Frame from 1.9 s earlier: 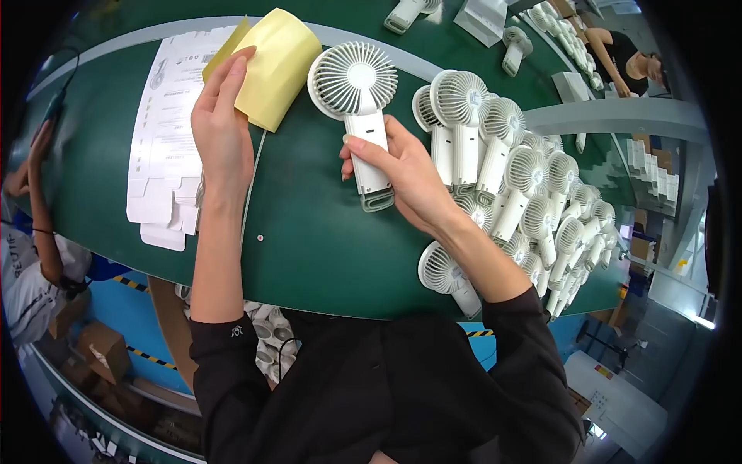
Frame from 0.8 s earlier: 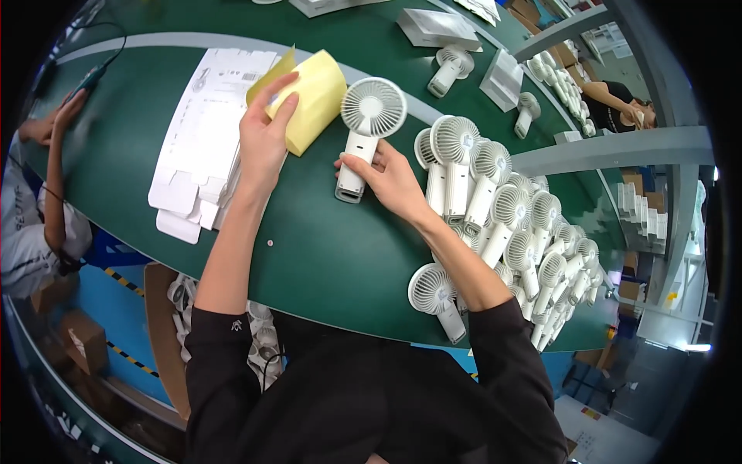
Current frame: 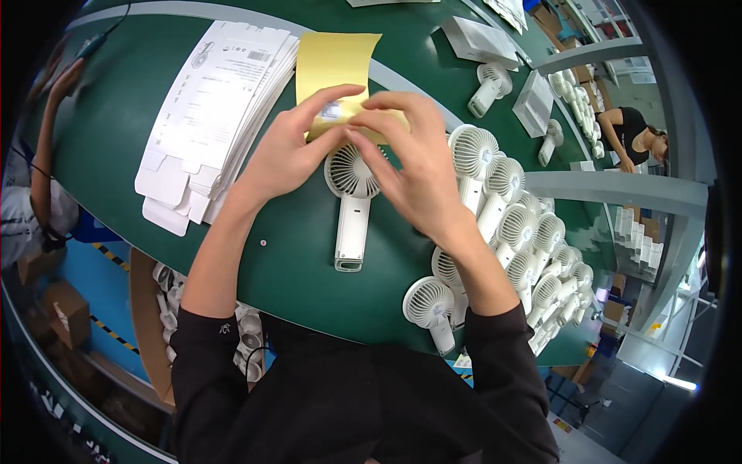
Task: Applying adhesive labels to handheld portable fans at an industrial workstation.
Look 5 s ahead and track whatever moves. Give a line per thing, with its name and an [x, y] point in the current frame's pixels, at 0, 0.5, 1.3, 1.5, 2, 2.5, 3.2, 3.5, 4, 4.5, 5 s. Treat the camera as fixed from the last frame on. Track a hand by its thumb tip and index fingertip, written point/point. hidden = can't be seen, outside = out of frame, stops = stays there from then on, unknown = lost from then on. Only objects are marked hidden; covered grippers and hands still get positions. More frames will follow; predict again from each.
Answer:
white handheld fan: [354, 200] [354, 200] [354, 200] [354, 195] [354, 197] [362, 149] [500, 95] stops
white handheld fan: [489, 88] [489, 88] [489, 88] [489, 88] [489, 88] [489, 88] [539, 137] [547, 126] [560, 120] [558, 162] [545, 168]
yellow label backing sheet: [336, 81] [332, 73] [317, 73] [320, 84] [325, 90] [340, 63] [474, 309] [503, 325] [367, 156] outside outside
left hand: [343, 132]/[354, 90] [354, 136]/[357, 81] [348, 141]/[359, 119] [355, 155]/[360, 134] [353, 154]/[355, 138] [322, 97]/[330, 84] [567, 379]/[590, 332] [527, 423]/[561, 375] [331, 108]/[377, 49] outside outside
right hand: [358, 140]/[360, 120] [359, 114]/[363, 99] [378, 148]/[381, 141] [367, 168]/[376, 164] [363, 167]/[377, 158] [348, 143]/[392, 94] [526, 137]/[534, 137] [529, 120]/[534, 117] [545, 116]/[534, 117] [515, 172]/[501, 171] [503, 187]/[488, 182]

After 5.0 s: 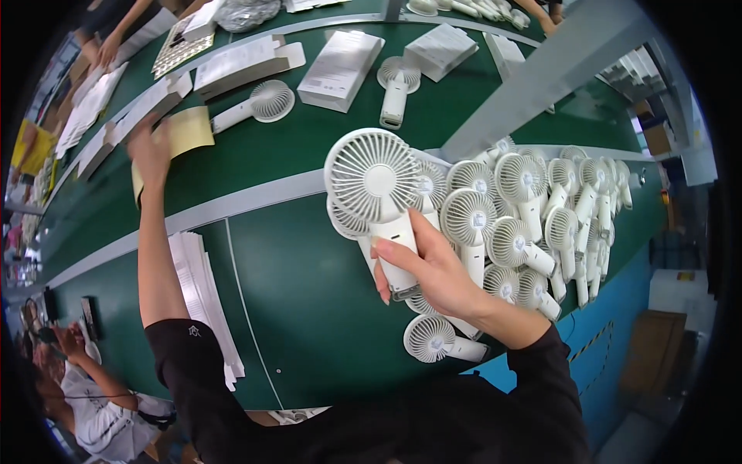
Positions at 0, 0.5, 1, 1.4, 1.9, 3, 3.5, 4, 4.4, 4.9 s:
white handheld fan: [384, 211] [415, 229] [390, 297] [337, 313] stops
white handheld fan: [255, 107] [239, 75] [258, 282] [258, 335] [286, 340] [291, 329] [288, 335] stops
yellow label backing sheet: [180, 137] [148, 240] stops
yellow sheet of printed labels: hidden hidden [530, 337] [530, 337] [530, 337] [531, 334] [529, 340] [533, 349] [584, 372] [639, 353]
left hand: [170, 124]/[154, 114] [242, 95]/[221, 82] [269, 292]/[221, 270] [261, 342]/[274, 336] [287, 351]/[301, 345] [283, 320]/[264, 313] [521, 328]/[533, 304] [524, 324]/[535, 299] [524, 318]/[534, 297] [542, 336]/[550, 309]
right hand: [379, 243]/[376, 236] [412, 258]/[397, 245] [386, 327]/[381, 321] [343, 335]/[354, 310] [548, 323]/[551, 327] [527, 329]/[517, 329] [525, 337]/[514, 331] [535, 357]/[528, 352] [615, 411]/[623, 384] [612, 394]/[622, 366]

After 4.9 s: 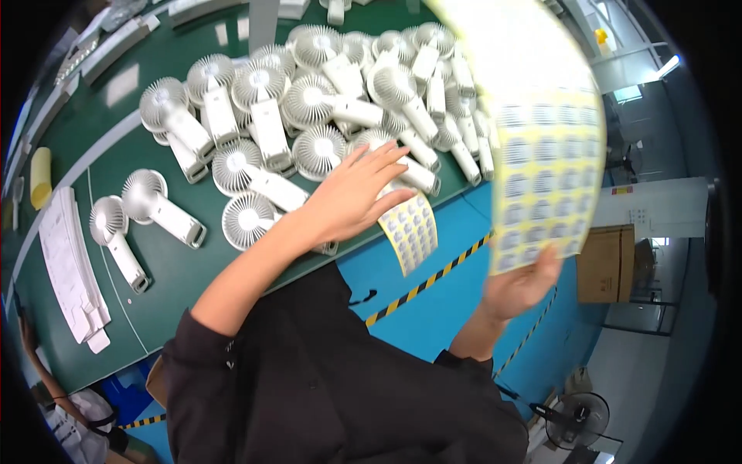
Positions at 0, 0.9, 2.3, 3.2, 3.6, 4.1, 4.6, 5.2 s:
white handheld fan: [117, 239] [117, 239] [99, 243] [107, 217] [71, 156] [66, 124] [128, 57] [103, 79]
yellow sheet of printed labels: [539, 128] [52, 189] [68, 203] [54, 205] [57, 203] [64, 200] [77, 184] [70, 186]
left hand: [402, 194]/[403, 164] [76, 217]/[57, 186] [109, 206]/[85, 187] [74, 223]/[66, 204] [75, 222]/[69, 204] [84, 219]/[81, 205] [136, 192]/[108, 174] [118, 210]/[105, 185]
right hand: [553, 251]/[550, 211] [76, 177]/[82, 175] [115, 219]/[116, 210] [130, 245]/[140, 221] [101, 176]/[116, 164] [99, 142]/[111, 132] [150, 66]/[158, 48] [110, 184]/[102, 175]

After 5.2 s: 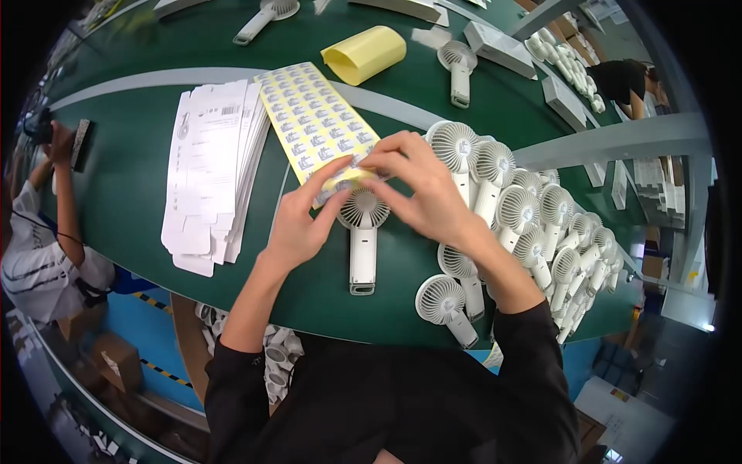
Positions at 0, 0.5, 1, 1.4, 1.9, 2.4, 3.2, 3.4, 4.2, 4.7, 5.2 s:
white handheld fan: [363, 232] [363, 228] [362, 229] [362, 227] [367, 220] [389, 203] [403, 183] [406, 184] [487, 81] outside hidden
yellow sheet of printed labels: [315, 122] [318, 119] [322, 127] [323, 128] [320, 122] [303, 117] [300, 121] [307, 109] [316, 105] stops
left hand: [346, 195]/[350, 159] [353, 193]/[348, 147] [355, 196]/[350, 152] [355, 195]/[351, 154] [357, 191]/[350, 150] [309, 161]/[309, 136] [258, 208]/[284, 132] [264, 205]/[302, 131] [315, 146]/[321, 136] stops
right hand: [373, 177]/[370, 160] [371, 196]/[377, 190] [372, 202]/[377, 196] [369, 198]/[383, 185] [356, 241]/[380, 231] [380, 222]/[383, 214] [367, 189]/[353, 175] [356, 199]/[355, 179] [415, 115]/[418, 111] [450, 39]/[435, 45] [441, 54]/[454, 45]

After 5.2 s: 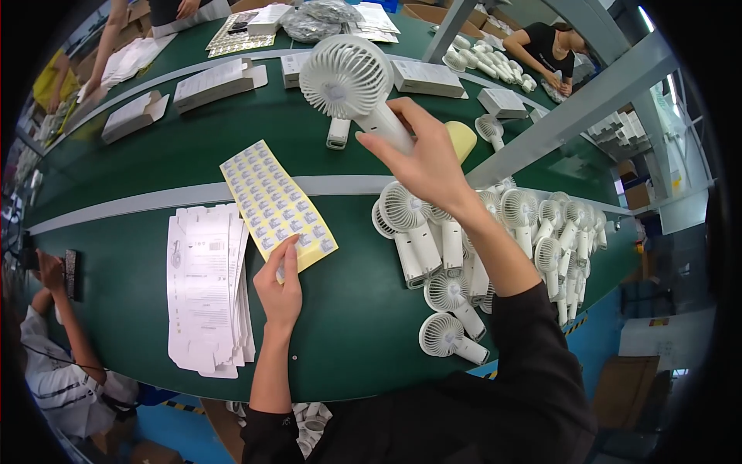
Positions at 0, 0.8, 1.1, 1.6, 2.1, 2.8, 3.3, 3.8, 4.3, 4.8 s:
white handheld fan: [365, 99] [408, 125] [462, 163] stops
white handheld fan: [340, 125] [340, 125] [377, 114] [454, 231] [375, 298] [363, 299] [350, 298] [373, 290] [356, 312] [343, 326]
yellow sheet of printed labels: [276, 205] [287, 205] [294, 205] [293, 208] [320, 198] [333, 222] [331, 216] [280, 235] [296, 229] [282, 241]
left hand: [291, 248]/[294, 236] [306, 258]/[310, 234] [309, 261]/[314, 238] [310, 257]/[318, 238] [364, 269]/[360, 244] [370, 300]/[359, 245] [358, 305]/[361, 261] [293, 286]/[286, 288] [307, 272]/[307, 243] [308, 290]/[300, 257]
right hand: [366, 136]/[375, 119] [398, 113]/[417, 110] [358, 115]/[367, 118] [366, 160]/[357, 157] [372, 281]/[353, 274] [361, 320]/[352, 303] [345, 321]/[350, 287] [370, 303]/[374, 299] [360, 320]/[380, 319] [316, 290]/[316, 283]

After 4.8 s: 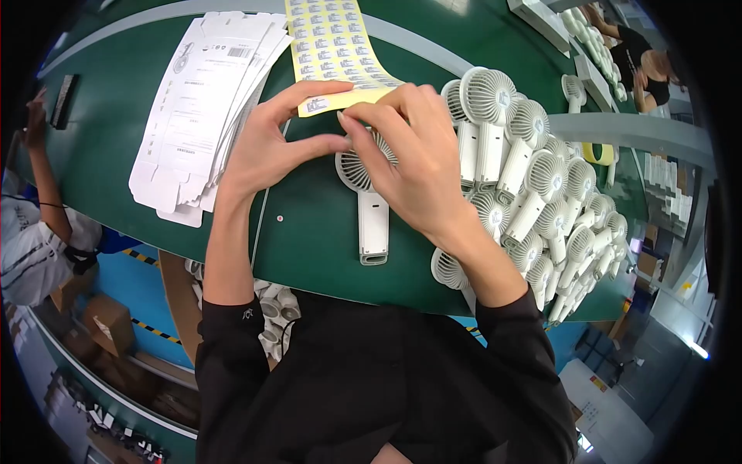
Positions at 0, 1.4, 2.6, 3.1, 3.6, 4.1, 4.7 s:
white handheld fan: [370, 194] [370, 189] [373, 189] [415, 64] [468, 2] stops
white handheld fan: [489, 121] [489, 121] [489, 121] [489, 121] [489, 121] [492, 120] [436, 12]
yellow sheet of printed labels: [334, 56] [354, 80] [348, 78] [346, 36] [359, 45] [364, 49] [344, 31]
left hand: [336, 134]/[345, 91] [362, 143]/[364, 95] [362, 139]/[366, 100] [309, 103]/[313, 71] [344, 116]/[348, 88] [350, 114]/[354, 96] [373, 89]/[370, 79]
right hand: [353, 131]/[360, 120] [379, 159]/[385, 152] [382, 153]/[411, 139] [406, 65]/[435, 58] [439, 43]/[444, 33] [468, 139]/[501, 134] [430, 18]/[450, 21]

